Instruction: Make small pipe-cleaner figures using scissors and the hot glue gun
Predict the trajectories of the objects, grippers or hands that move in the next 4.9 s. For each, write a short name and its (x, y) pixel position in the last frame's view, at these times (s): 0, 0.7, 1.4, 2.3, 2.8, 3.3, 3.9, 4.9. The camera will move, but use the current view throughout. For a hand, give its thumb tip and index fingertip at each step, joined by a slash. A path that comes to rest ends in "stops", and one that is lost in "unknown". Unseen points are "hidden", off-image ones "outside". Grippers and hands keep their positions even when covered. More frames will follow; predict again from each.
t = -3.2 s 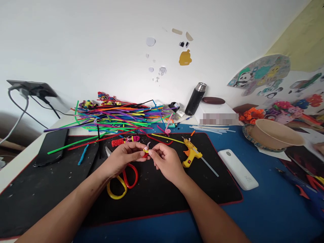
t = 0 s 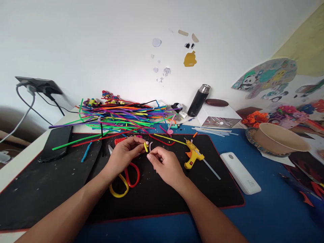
small yellow pipe-cleaner figure: (146, 146) (148, 149) (150, 151) (151, 152) (151, 152) (150, 154) (151, 154) (152, 152)
left hand: (148, 144)/(145, 144) (149, 148)/(148, 146) (151, 149)/(150, 147) (153, 152)/(151, 151) (151, 150)/(150, 151) (150, 152)/(148, 151) (151, 153)/(152, 148) (151, 153)/(150, 151)
right hand: (148, 155)/(150, 159) (151, 150)/(150, 152) stops

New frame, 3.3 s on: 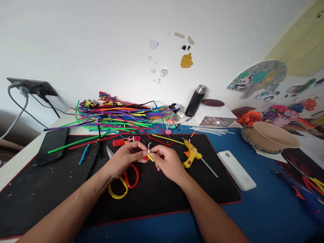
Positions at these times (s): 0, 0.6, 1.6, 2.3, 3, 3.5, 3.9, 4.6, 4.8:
small yellow pipe-cleaner figure: (149, 155) (150, 155) (151, 152) (148, 150) (149, 149) (148, 147) (143, 142) (129, 132) (127, 130)
left hand: (149, 153)/(147, 151) (150, 154)/(151, 148) (150, 153)/(149, 151) (150, 154)/(148, 148) (150, 153)/(149, 147) (148, 151)/(147, 146) (142, 145)/(141, 141) (129, 135)/(129, 133) (127, 134)/(127, 132)
right hand: (150, 154)/(150, 156) (149, 153)/(149, 155) (150, 153)/(150, 154) (150, 149)/(152, 155) (152, 149)/(152, 154) (151, 150)/(152, 154) (152, 149)/(152, 153) (121, 190)/(123, 179) (126, 185)/(124, 177)

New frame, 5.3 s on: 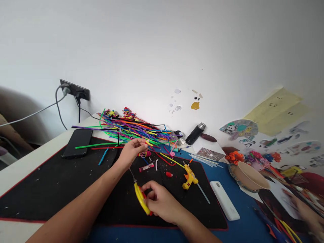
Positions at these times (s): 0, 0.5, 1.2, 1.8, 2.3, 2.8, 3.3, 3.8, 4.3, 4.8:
red and yellow handled scissors: (139, 190) (159, 201) (172, 193) (172, 192) (169, 169) (164, 156) (170, 158) stops
small yellow pipe-cleaner figure: (148, 142) (147, 143) (149, 148) (152, 152) (155, 154) (154, 152) (158, 156) stops
left hand: (150, 145)/(146, 143) (147, 142)/(146, 145) (149, 147)/(150, 149) (153, 150)/(153, 152) (156, 156)/(154, 155) (156, 154)/(153, 154) (160, 158)/(157, 158) stops
right hand: (141, 207)/(141, 193) (154, 225)/(150, 203) (179, 204)/(159, 196) (175, 191)/(159, 192) (162, 167)/(161, 167) (157, 154)/(157, 155) (162, 157)/(161, 157) (161, 157)/(160, 157) stops

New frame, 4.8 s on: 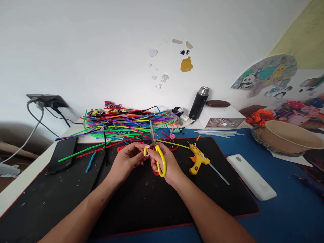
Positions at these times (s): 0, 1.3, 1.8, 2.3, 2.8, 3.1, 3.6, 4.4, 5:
red and yellow handled scissors: (157, 149) (147, 163) (159, 189) (157, 191) (156, 188) stops
small yellow pipe-cleaner figure: (146, 149) (126, 136) (134, 144) (140, 153) (142, 156) (142, 158) (142, 159) (143, 160) (146, 159)
left hand: (148, 152)/(147, 148) (128, 137)/(126, 135) (134, 146)/(136, 142) (140, 154)/(142, 151) (142, 158)/(145, 155) (143, 160)/(145, 157) (143, 163)/(145, 158) (144, 162)/(145, 160) (145, 164)/(147, 161)
right hand: (147, 150)/(150, 150) (143, 158)/(138, 158) (163, 176)/(146, 188) (155, 179)/(144, 192) (151, 178)/(143, 190) (149, 178)/(143, 189) (149, 178)/(143, 191) (146, 182)/(143, 192) (142, 187)/(146, 195)

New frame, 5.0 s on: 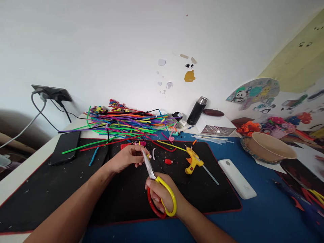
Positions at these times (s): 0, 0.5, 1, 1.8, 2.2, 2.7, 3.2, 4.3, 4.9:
red and yellow handled scissors: (155, 182) (165, 171) (149, 184) (142, 185) stops
small yellow pipe-cleaner figure: (148, 156) (144, 145) (141, 141) (144, 142) (146, 143) (148, 144) (148, 145) stops
left hand: (148, 160)/(149, 158) (144, 148)/(144, 145) (142, 144)/(139, 144) (145, 145)/(143, 143) (146, 146)/(145, 144) (149, 147)/(146, 145) stops
right hand: (146, 179)/(147, 188) (158, 166)/(155, 174) (148, 190)/(148, 180) (141, 144)/(143, 144) (144, 145)/(144, 145) (146, 145)/(147, 147) (147, 146)/(148, 148) stops

